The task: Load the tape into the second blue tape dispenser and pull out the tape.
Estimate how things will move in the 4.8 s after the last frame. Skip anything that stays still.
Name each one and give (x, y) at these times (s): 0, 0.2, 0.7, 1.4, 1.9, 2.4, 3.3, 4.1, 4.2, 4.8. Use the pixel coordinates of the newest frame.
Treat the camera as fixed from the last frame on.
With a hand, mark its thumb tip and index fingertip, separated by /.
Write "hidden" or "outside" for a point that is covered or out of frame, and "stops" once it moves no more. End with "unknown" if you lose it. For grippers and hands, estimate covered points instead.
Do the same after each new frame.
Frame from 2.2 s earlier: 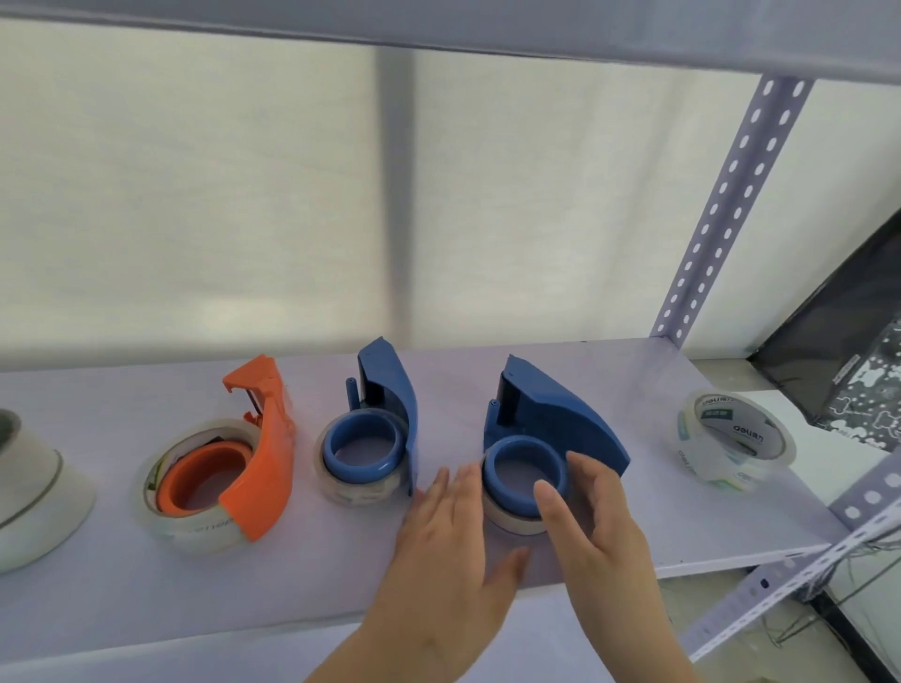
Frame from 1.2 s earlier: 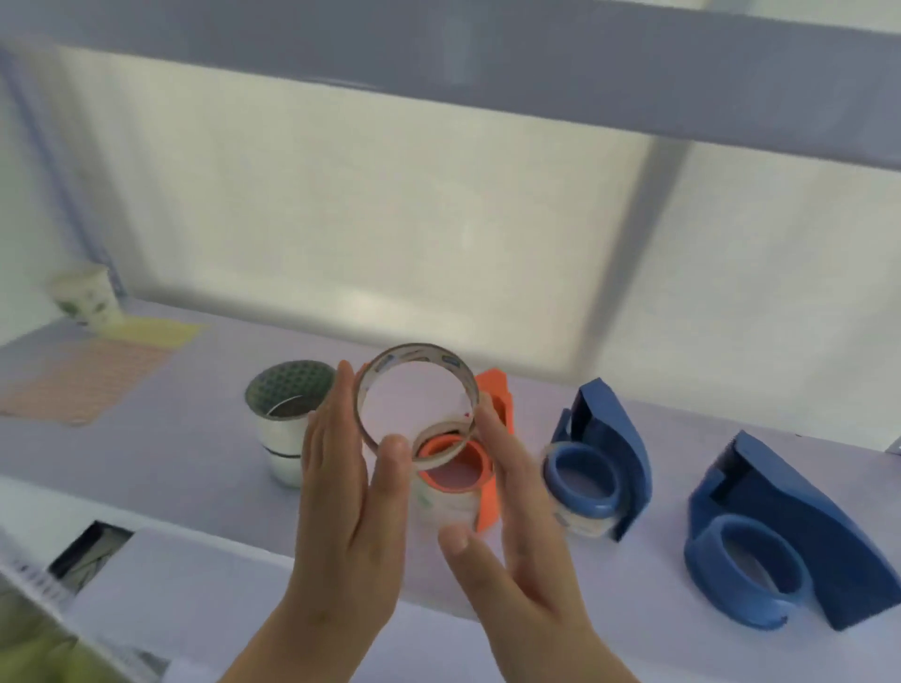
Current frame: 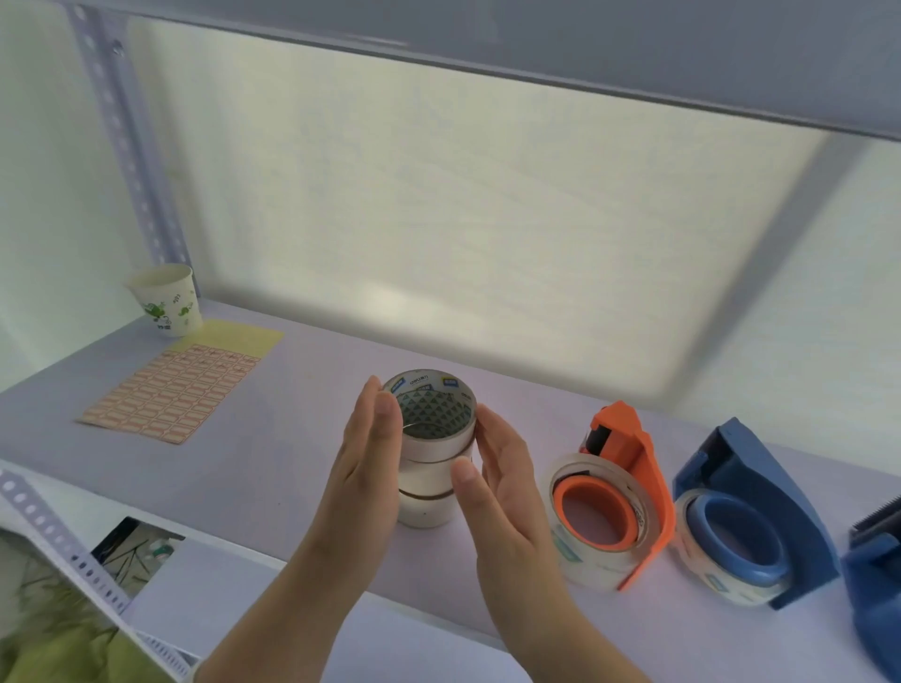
nearly empty tape roll: (429, 414) (429, 415) (433, 420) (503, 440) hidden hidden hidden hidden hidden hidden
large blue tape dispenser: (878, 584) (878, 584) (878, 584) (878, 584) (878, 584) (878, 584) (878, 584) (878, 584) (878, 584) outside
left hand: (383, 397)/(379, 361) (384, 403)/(381, 363) (391, 406)/(385, 366) (661, 475)/(594, 381) outside outside outside outside/(899, 601) outside/(894, 604) outside
right hand: (455, 468)/(466, 403) (458, 468)/(469, 403) (467, 472)/(474, 409) (869, 570)/(815, 489) outside outside outside outside outside outside

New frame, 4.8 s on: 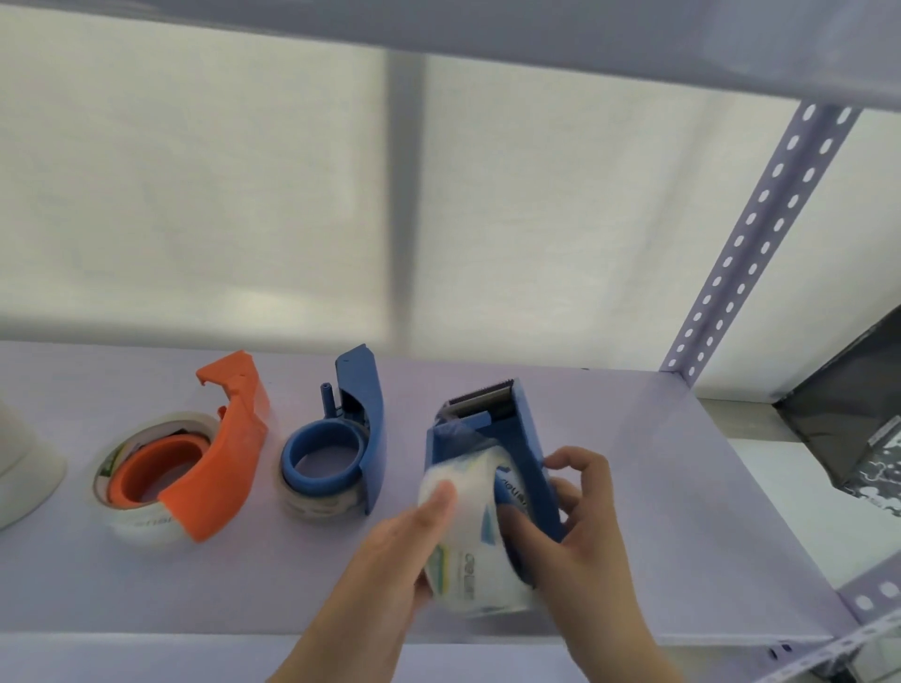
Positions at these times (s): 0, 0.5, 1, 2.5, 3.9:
full clear tape roll: (476, 532) (464, 569) (466, 570) (490, 573) (492, 632)
large blue tape dispenser: (493, 462) (470, 469) (470, 471) (485, 482) (505, 528)
left hand: (456, 498)/(493, 517) (495, 535)/(496, 540) (490, 555)/(489, 541) (518, 552)/(519, 556) (534, 656)/(532, 611)
right hand: (497, 511)/(539, 468) (475, 508)/(483, 485) (485, 474)/(491, 494) (514, 394)/(531, 404) (532, 384)/(541, 387)

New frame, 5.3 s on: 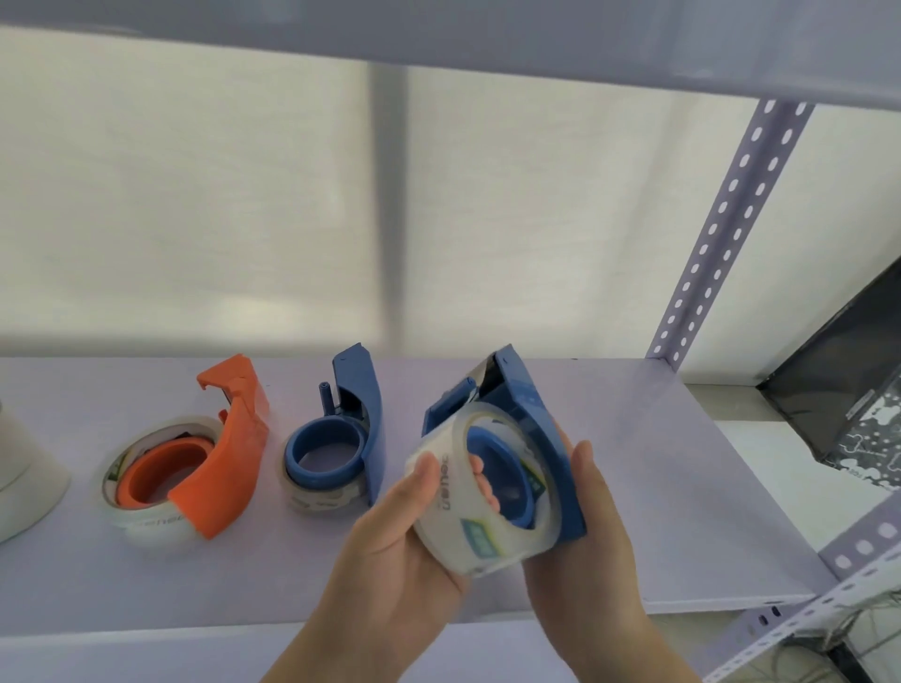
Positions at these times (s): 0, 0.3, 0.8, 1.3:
full clear tape roll: (483, 490) (515, 460) (492, 450) (510, 450)
large blue tape dispenser: (512, 437) (539, 427) (503, 412) (514, 417)
left hand: (445, 467)/(482, 460) (481, 415)/(519, 433) (443, 451)/(476, 447) (516, 458)/(474, 379)
right hand: (575, 436)/(513, 415) (597, 424)/(539, 400) (536, 396)/(518, 375) (555, 405)/(548, 377)

